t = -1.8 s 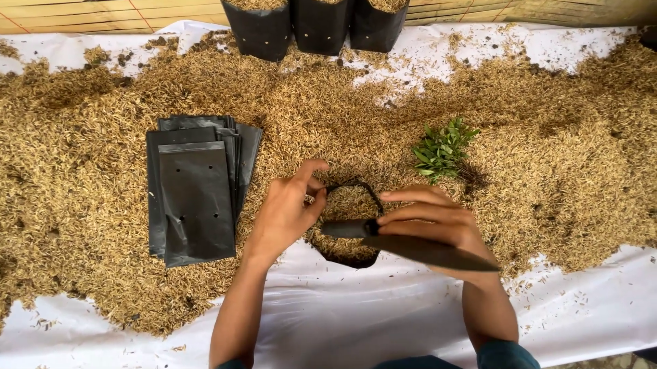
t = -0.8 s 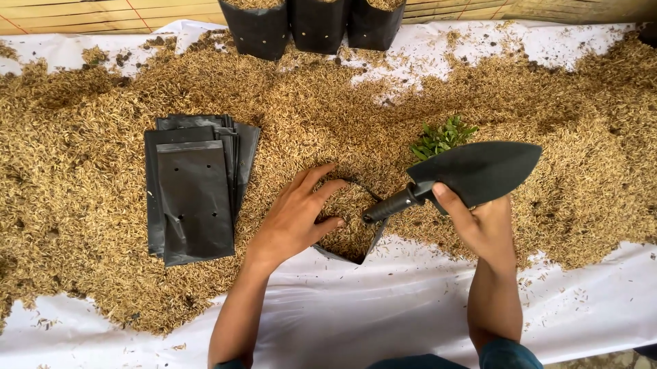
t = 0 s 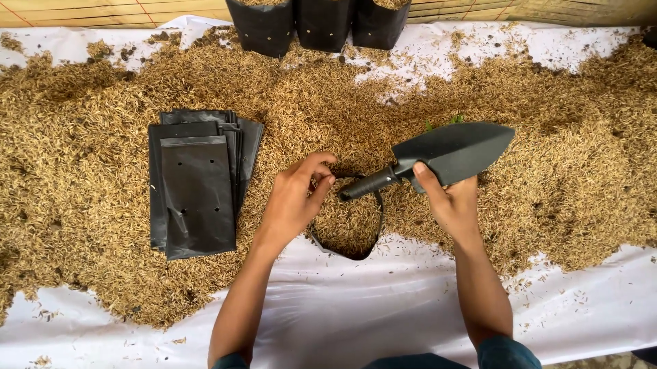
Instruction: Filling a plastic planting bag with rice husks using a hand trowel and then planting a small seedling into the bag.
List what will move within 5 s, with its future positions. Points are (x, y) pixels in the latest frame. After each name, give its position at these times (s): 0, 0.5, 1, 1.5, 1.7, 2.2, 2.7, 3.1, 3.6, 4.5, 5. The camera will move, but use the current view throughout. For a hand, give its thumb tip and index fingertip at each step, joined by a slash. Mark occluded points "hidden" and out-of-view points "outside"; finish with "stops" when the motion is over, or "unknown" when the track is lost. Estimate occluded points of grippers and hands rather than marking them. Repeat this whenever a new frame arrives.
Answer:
black hand trowel: (431, 159) (490, 147) (408, 255) (346, 213) (362, 208) (405, 199) (378, 224) (389, 185) (451, 147) (427, 207) (412, 188)
open black planting bag with rice husks: (346, 215) (345, 218) (278, 220) (276, 218) (298, 232) (338, 227) (302, 229) (314, 231) (337, 204) stops
left hand: (326, 179)/(335, 159) (358, 254)/(312, 199) (305, 243)/(221, 209) (300, 241)/(216, 212) (318, 265)/(245, 220) (346, 256)/(300, 203) (324, 262)/(263, 214) (331, 258)/(272, 211) (351, 244)/(300, 180) (349, 242)/(304, 191) (348, 241)/(304, 192)
right hand: (417, 166)/(414, 158) (464, 154)/(464, 138) (440, 270)/(428, 256) (371, 220)/(358, 210) (383, 214)/(371, 206) (430, 221)/(417, 212) (393, 240)/(389, 229) (409, 198)/(399, 199) (413, 183)/(421, 139) (450, 221)/(436, 214) (426, 214)/(416, 185)

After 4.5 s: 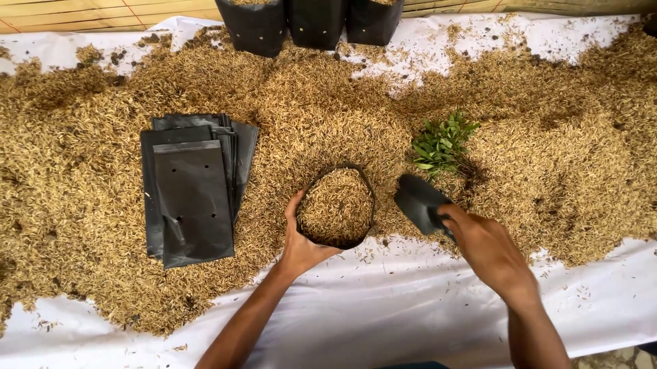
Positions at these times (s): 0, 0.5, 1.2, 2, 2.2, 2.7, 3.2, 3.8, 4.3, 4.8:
black hand trowel: (429, 208) (413, 189) (427, 185) (396, 189) (412, 187) (403, 183) (460, 154) (440, 156) (432, 172) (406, 200)
left hand: (349, 244)/(304, 193) (349, 243)/(303, 193) (350, 248)/(299, 184) (351, 247)/(306, 189) (350, 248)/(306, 191) (353, 247)/(307, 175) (327, 235)/(329, 223) (332, 224)/(327, 203) (344, 249)/(305, 169) (344, 260)/(315, 171)
right hand: (452, 223)/(439, 215) (429, 216)/(418, 185) (467, 210)/(475, 178) (408, 213)/(409, 203) (427, 211)/(424, 199) (440, 194)/(440, 180) (414, 164)/(407, 152) (403, 147)/(388, 142) (397, 160)/(397, 156) (370, 192)/(369, 181)

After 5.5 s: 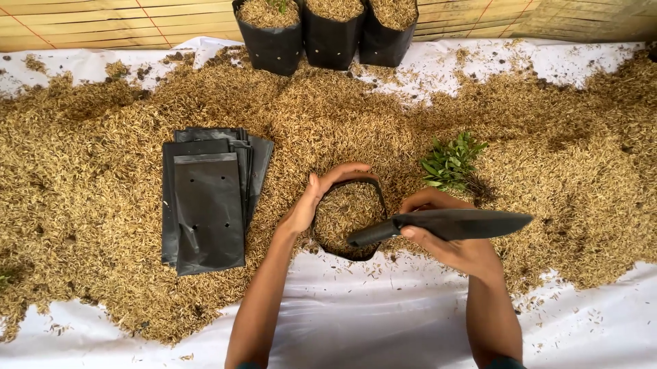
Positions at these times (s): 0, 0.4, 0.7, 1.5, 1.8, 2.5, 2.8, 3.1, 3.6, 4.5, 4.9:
black hand trowel: (441, 224) (461, 205) (446, 203) (427, 205) (473, 154) (402, 74) (359, 80) (369, 73) (397, 137) (438, 149) (437, 139)
left hand: (313, 172)/(371, 164) (316, 170)/(372, 171) (316, 170)/(371, 172) (320, 169)/(370, 168) (328, 179)/(364, 175) (331, 192)/(358, 176) (332, 191)/(357, 173) (326, 192)/(353, 170) (296, 170)/(333, 173) (343, 217)/(344, 178) (338, 221)/(347, 175)
right hand: (406, 229)/(398, 215) (416, 203)/(413, 195) (405, 197)/(401, 187) (391, 200)/(389, 181) (437, 174)/(444, 156) (417, 79)/(418, 72) (370, 87)/(361, 88) (387, 72)/(387, 77) (428, 129)/(417, 131) (475, 146)/(464, 134) (420, 165)/(419, 155)

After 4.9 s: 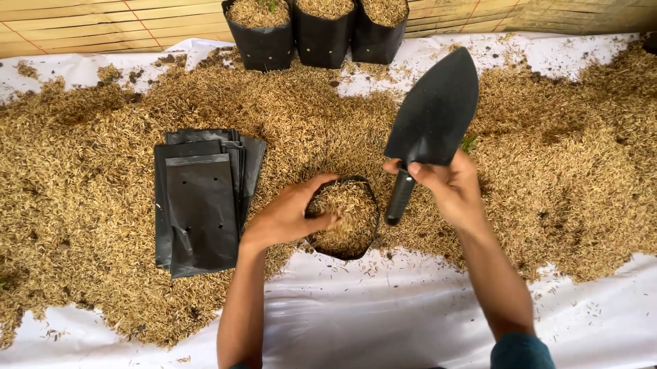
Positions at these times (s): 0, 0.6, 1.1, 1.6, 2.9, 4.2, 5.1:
black hand trowel: (426, 138) (430, 149) (421, 166) (419, 166) (360, 164) stops
small green seedling: hidden hidden hidden hidden hidden (485, 136) (511, 121)
left hand: (332, 223)/(339, 176) (336, 231)/(341, 172) (323, 212)/(333, 170) (336, 198)/(341, 169) (352, 218)/(356, 213) (463, 210)/(462, 182) (479, 174)/(483, 147)
right hand: (410, 164)/(408, 154) (411, 160)/(403, 160) (400, 178)/(396, 174) (394, 172)/(385, 180) (466, 177)/(458, 171) (482, 162)/(479, 157) (500, 153)/(511, 141)

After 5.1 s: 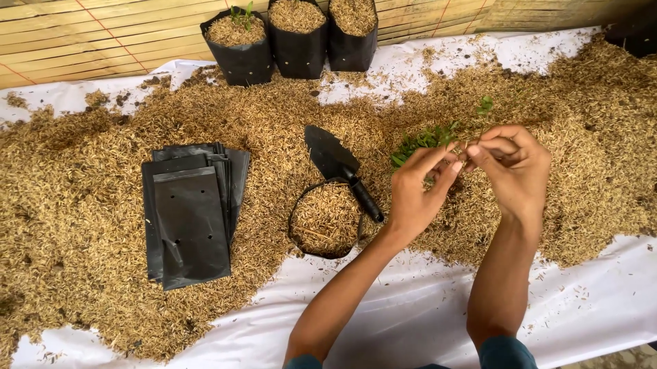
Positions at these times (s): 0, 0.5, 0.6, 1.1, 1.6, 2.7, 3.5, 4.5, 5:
small green seedling: (480, 115) (394, 170) (376, 181) (332, 174) (331, 162) (309, 196) (321, 203) (324, 207) (334, 202)
left hand: (455, 168)/(456, 142) (392, 178)/(396, 166) (373, 181)/(376, 169) (324, 190)/(328, 180) (309, 202)/(322, 184) (297, 204)/(304, 195) (315, 212)/(320, 204) (315, 215)/(318, 210) (303, 235)/(304, 208)
right hand: (474, 146)/(482, 134) (398, 182)/(403, 176) (379, 186)/(380, 179) (340, 194)/(334, 186) (336, 196)/(333, 176) (347, 217)/(331, 213) (357, 209)/(342, 195) (336, 218)/(331, 210) (330, 213)/(330, 209)

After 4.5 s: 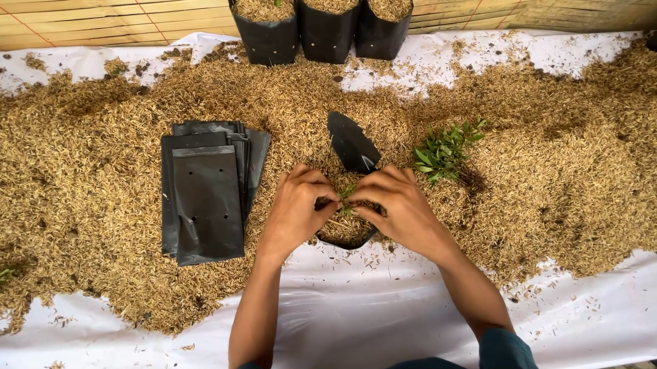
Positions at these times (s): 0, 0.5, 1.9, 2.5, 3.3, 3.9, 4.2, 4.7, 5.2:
black hand trowel: (362, 156) (362, 156) (362, 156) (362, 156) (361, 158) (417, 166) (440, 190) (405, 195) (431, 188)
small green seedling: (346, 199) (355, 195) (352, 186) (351, 189) (351, 189) (345, 203) (335, 201) (333, 202) (342, 197)
left hand: (335, 206)/(339, 201) (323, 226)/(325, 198) (331, 216)/(340, 202) (328, 213)/(338, 208) (341, 206)/(342, 189) (342, 211)/(343, 202) (339, 208)/(345, 203) (338, 208)/(344, 203) (331, 207)/(341, 190)
right hand: (358, 210)/(352, 203) (351, 205)/(351, 201) (350, 216)/(352, 204) (362, 210)/(361, 209) (386, 196)/(383, 173) (439, 186)/(436, 166) (462, 211)/(465, 206) (420, 210)/(422, 204) (458, 208)/(453, 193)

